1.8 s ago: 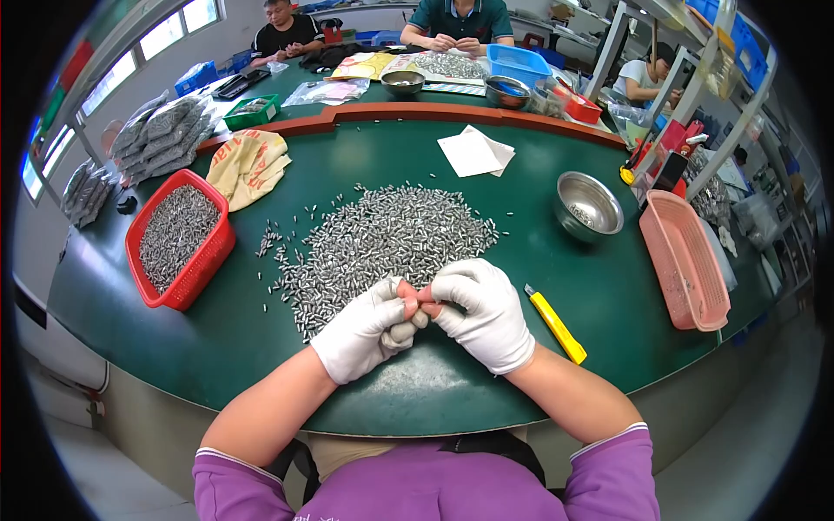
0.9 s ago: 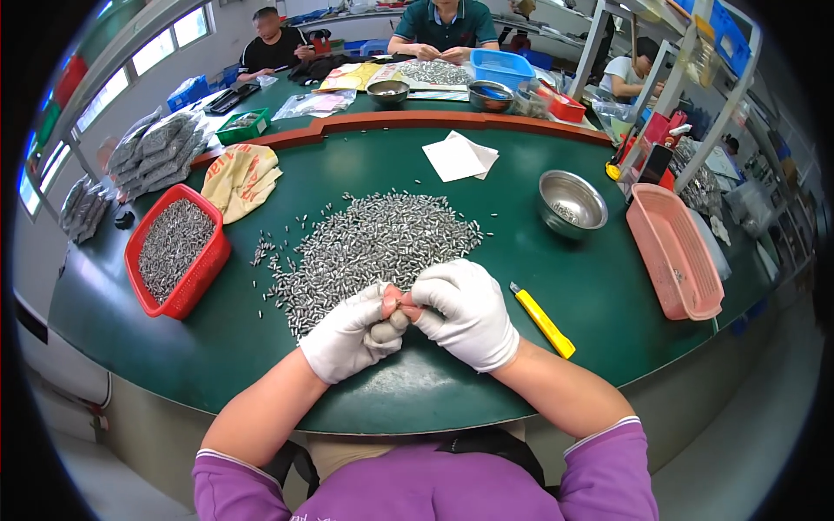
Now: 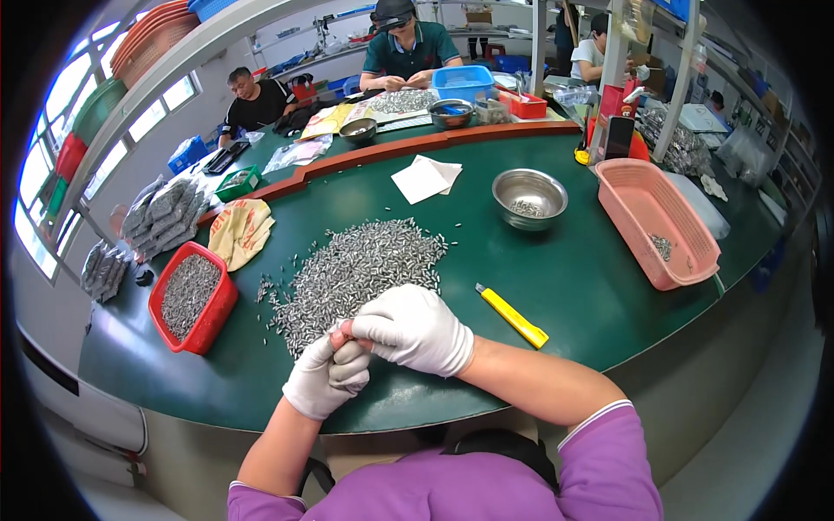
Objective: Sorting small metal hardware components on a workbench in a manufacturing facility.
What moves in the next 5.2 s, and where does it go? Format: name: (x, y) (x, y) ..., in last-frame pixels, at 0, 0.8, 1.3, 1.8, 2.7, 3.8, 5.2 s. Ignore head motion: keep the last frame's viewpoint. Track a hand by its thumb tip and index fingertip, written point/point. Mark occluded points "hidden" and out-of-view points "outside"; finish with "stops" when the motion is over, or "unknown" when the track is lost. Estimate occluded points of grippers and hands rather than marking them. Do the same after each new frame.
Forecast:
yellow utility knife: (513, 317) (511, 308) (448, 416) (403, 417) (412, 409) (507, 305) (507, 305)
left hand: (335, 328)/(349, 338) (375, 390)/(371, 386) (371, 398)/(369, 395) (370, 406)/(370, 403) (373, 405)/(369, 403) (336, 364)/(336, 357) (361, 324)/(365, 322)
right hand: (365, 338)/(351, 324) (509, 318)/(520, 291) (454, 434)/(453, 396) (429, 447)/(410, 405) (444, 433)/(420, 391) (381, 326)/(384, 318) (371, 331)/(368, 318)

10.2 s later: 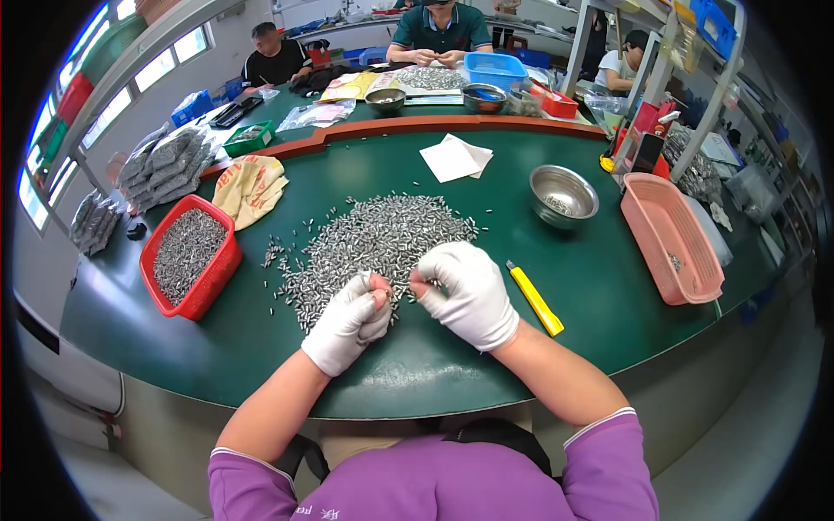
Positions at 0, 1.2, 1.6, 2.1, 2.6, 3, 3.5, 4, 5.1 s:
yellow utility knife: (534, 298) (531, 296) (529, 296) (527, 299) (544, 354) (450, 397) (432, 400) (433, 401) (556, 296)
left hand: (384, 292)/(385, 294) (403, 375)/(399, 370) (403, 374)/(398, 372) (404, 374)/(400, 371) (399, 379)/(397, 374) (397, 375)/(394, 372) (397, 380)/(392, 378) (398, 384)/(394, 383) (381, 283)/(377, 296)
right hand: (418, 283)/(423, 276) (524, 319)/(541, 278) (528, 316)/(539, 280) (535, 312)/(542, 282) (532, 378)/(543, 335) (470, 426)/(452, 383) (450, 433)/(435, 389) (453, 432)/(435, 391) (483, 309)/(469, 275)

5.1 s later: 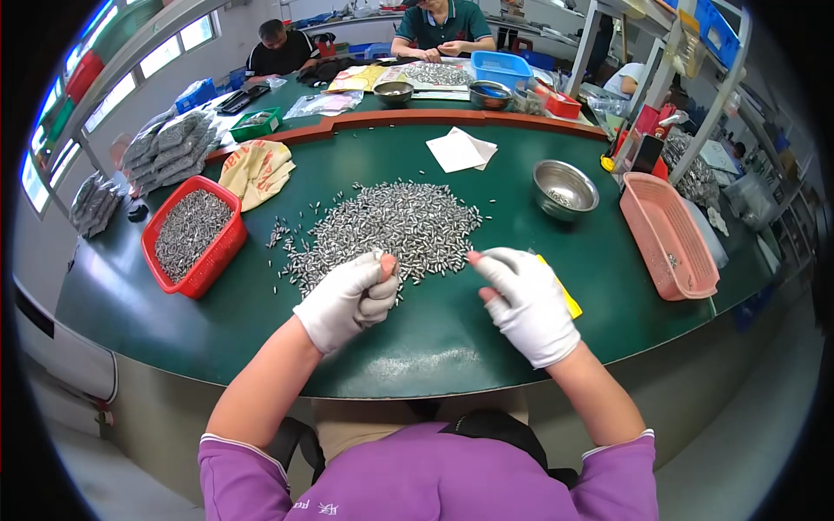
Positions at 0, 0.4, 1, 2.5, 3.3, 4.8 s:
left hand: (390, 262)/(386, 275) (396, 247)/(410, 255) (389, 259)/(393, 267) (398, 274)/(404, 265) (401, 273)/(410, 271) (405, 277)/(405, 276)
right hand: (488, 293)/(476, 258) (414, 262)/(400, 244) (427, 259)/(428, 251) (419, 275)/(421, 262) (418, 284)/(415, 268) (414, 284)/(418, 271)

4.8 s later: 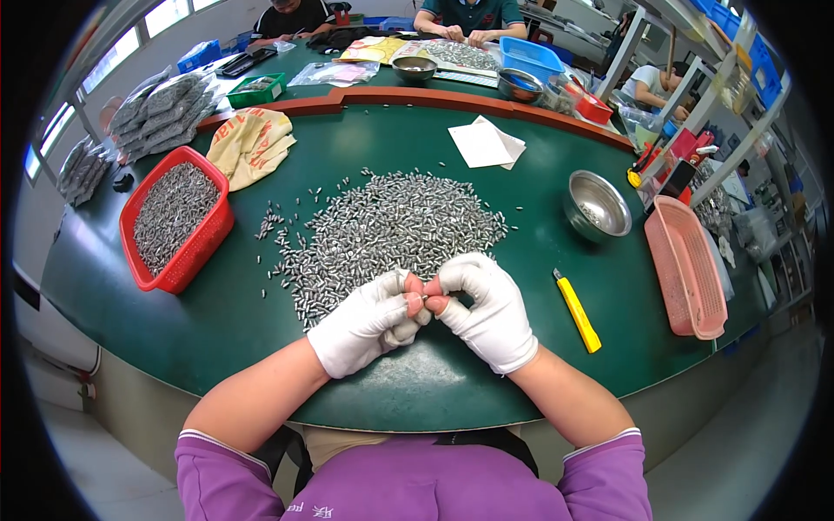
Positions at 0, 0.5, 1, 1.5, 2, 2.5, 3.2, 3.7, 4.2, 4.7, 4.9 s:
left hand: (419, 298)/(418, 294) (417, 288)/(427, 289) (412, 288)/(425, 289) (412, 280)/(420, 290) (417, 286)/(418, 293) (420, 291)/(417, 295) (415, 288)/(425, 289) (394, 267)/(400, 273) (399, 279)/(403, 277) stops
right hand: (427, 304)/(434, 289) (433, 297)/(435, 285) (432, 300)/(430, 285) (432, 299)/(433, 281) (427, 303)/(438, 287) (427, 299)/(437, 288) (431, 298)/(435, 285) (442, 292)/(442, 286) (439, 292)/(437, 283) (439, 297)/(439, 288) (433, 311)/(435, 302)

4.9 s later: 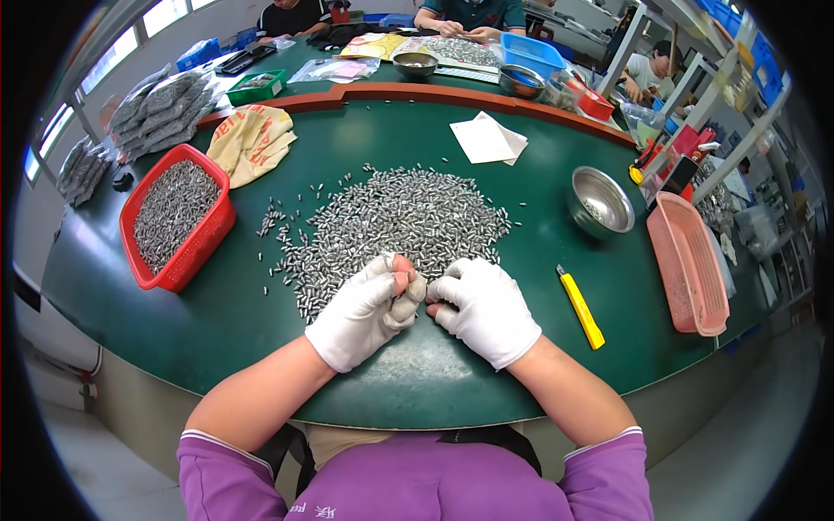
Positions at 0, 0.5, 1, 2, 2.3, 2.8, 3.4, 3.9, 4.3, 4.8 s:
yellow utility knife: (580, 307) (580, 307) (580, 307) (580, 307) (580, 307) (580, 307) (581, 305) (513, 394) (449, 401) (448, 401)
small silver metal piece: hidden hidden (432, 281) (430, 280) (423, 286) (424, 286) (429, 339) (414, 369) stops
left hand: (404, 272)/(406, 274) (403, 272)/(406, 280) (411, 279)/(411, 282) (419, 283)/(430, 282) (417, 279)/(429, 284) (417, 280)/(422, 289) (419, 342)/(417, 336) (406, 375)/(405, 367) stops
right hand: (435, 308)/(438, 299) (440, 286)/(444, 278) (438, 288)/(444, 280) (434, 293)/(437, 278) (435, 296)/(434, 280) (435, 296)/(433, 281) (574, 313)/(591, 287) (517, 415)/(523, 375) (468, 435)/(458, 394) (463, 440)/(455, 396)

